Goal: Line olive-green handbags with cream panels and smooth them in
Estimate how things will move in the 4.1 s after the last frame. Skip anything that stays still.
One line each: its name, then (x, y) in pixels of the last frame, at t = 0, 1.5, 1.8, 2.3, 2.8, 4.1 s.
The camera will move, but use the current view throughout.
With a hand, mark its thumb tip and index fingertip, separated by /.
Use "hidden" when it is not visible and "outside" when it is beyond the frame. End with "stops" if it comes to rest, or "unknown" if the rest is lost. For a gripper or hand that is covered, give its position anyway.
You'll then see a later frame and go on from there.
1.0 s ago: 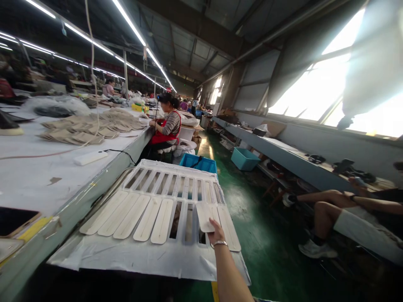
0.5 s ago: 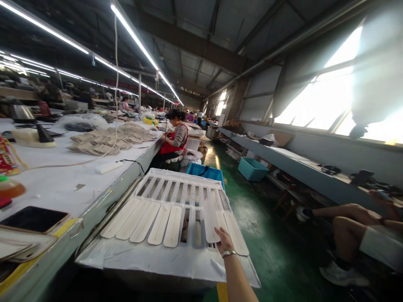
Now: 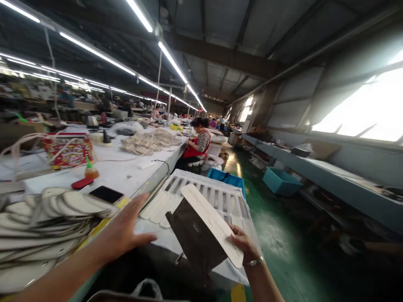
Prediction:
cream lining panel with dark divider: (211, 225) outside outside outside outside outside
olive-green handbag: (129, 296) hidden outside outside outside outside
right hand: (230, 239)/(221, 232) outside/(169, 278) outside/(142, 298) outside outside outside

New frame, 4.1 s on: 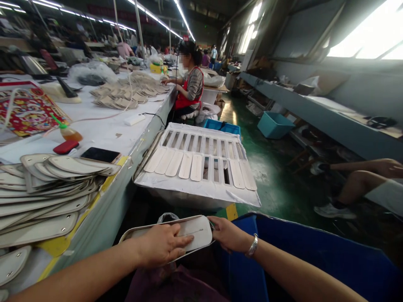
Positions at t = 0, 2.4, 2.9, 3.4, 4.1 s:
olive-green handbag: (171, 257) (178, 251) (176, 251) (171, 255) (172, 255)
left hand: (183, 252)/(193, 239) (147, 244)/(142, 231) (125, 239)/(121, 251) (124, 244)/(121, 258) (124, 235)/(121, 252)

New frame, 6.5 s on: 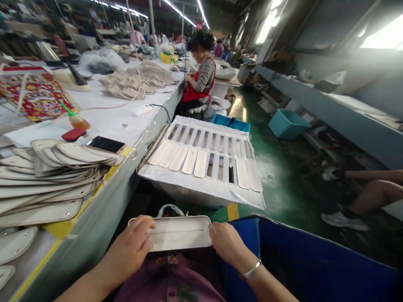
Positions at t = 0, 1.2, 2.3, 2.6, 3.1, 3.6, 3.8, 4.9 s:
cream lining panel with dark divider: (174, 234) (160, 236) (159, 236) (158, 235) (162, 234) (162, 236) (163, 231) (173, 243)
olive-green handbag: (174, 251) (161, 248) (161, 247) (159, 246) (164, 248) (162, 253) (163, 247) (173, 253)
left hand: (149, 235)/(155, 229) (194, 265)/(200, 233) (193, 266)/(198, 233) (193, 263)/(198, 232) (193, 279)/(199, 233) (128, 233)/(121, 238) (128, 231)/(120, 237) (187, 227)/(193, 224)
right hand: (212, 231)/(211, 239) (205, 227)/(213, 237) (206, 224)/(210, 233) (201, 226)/(209, 234) (199, 226)/(210, 235) (200, 230)/(209, 237) (199, 226)/(206, 228) (203, 224)/(202, 230)

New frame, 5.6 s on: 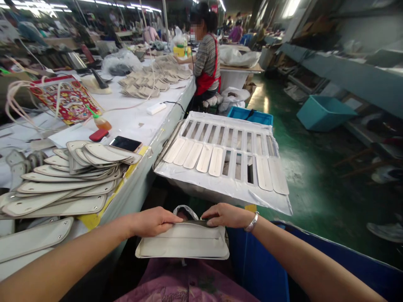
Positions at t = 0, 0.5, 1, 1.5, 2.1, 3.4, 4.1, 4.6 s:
olive-green handbag: (186, 226) (177, 225) (175, 231) (184, 256) (179, 257) (181, 253) (189, 260) (170, 261)
left hand: (171, 227)/(187, 224) (152, 226)/(168, 221) (147, 234)/(159, 222) (161, 247)/(166, 230) (203, 259)/(207, 259) (177, 253)/(175, 255) (143, 252)/(145, 252) (140, 262)/(143, 252)
right hand: (208, 226)/(200, 222) (179, 221)/(173, 225) (159, 220)/(155, 222) (204, 228)/(197, 216) (222, 260)/(219, 262) (188, 270)/(183, 251) (163, 270)/(153, 253) (172, 264)/(165, 247)

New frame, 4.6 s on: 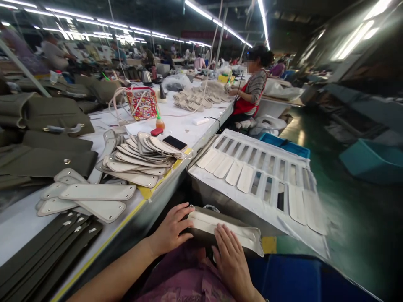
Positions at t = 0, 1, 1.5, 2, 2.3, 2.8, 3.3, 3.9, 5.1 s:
cream lining panel with dark divider: (220, 229) (219, 224) (220, 228) (223, 233) (226, 229) (227, 225) (224, 221) (222, 226) (226, 225)
olive-green handbag: (214, 241) (200, 229) (209, 236) (224, 249) (227, 241) (225, 218) (222, 215) (221, 218) (228, 237)
yellow forked smoothing tool: (145, 193) (145, 193) (142, 204) (235, 234) (277, 246) (266, 242) (261, 241) (261, 243) (307, 231)
left hand: (191, 232)/(194, 226) (164, 206)/(163, 193) (138, 229)/(149, 219) outside (257, 224)/(258, 221) (255, 230)/(262, 235) (250, 231)/(255, 238) (256, 218)/(244, 236) (259, 224)/(260, 231)
right hand: (214, 245)/(211, 229) (196, 236)/(198, 217) unknown

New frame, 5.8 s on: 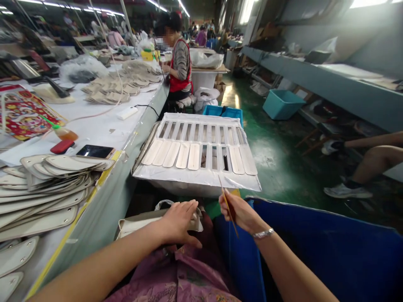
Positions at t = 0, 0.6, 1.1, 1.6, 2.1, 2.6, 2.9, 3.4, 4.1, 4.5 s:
olive-green handbag: (153, 224) (152, 224) (154, 219) (151, 219) (150, 240) (150, 240) (158, 242) (147, 242) (157, 228) (156, 227)
yellow forked smoothing tool: (229, 210) (215, 235) (206, 233) (197, 231) (225, 203) (188, 207) (162, 210) (128, 209) (122, 212) (120, 213)
left hand: (199, 241)/(198, 205) (189, 236)/(197, 201) (188, 241)/(198, 202) (187, 240)/(196, 200) (191, 237)/(192, 210) (190, 238)/(189, 207) (92, 227)/(117, 216) (90, 224)/(121, 211) (109, 237)/(123, 234) (110, 236)/(123, 234)
right hand: (224, 193)/(220, 203) (209, 228)/(210, 230) unknown

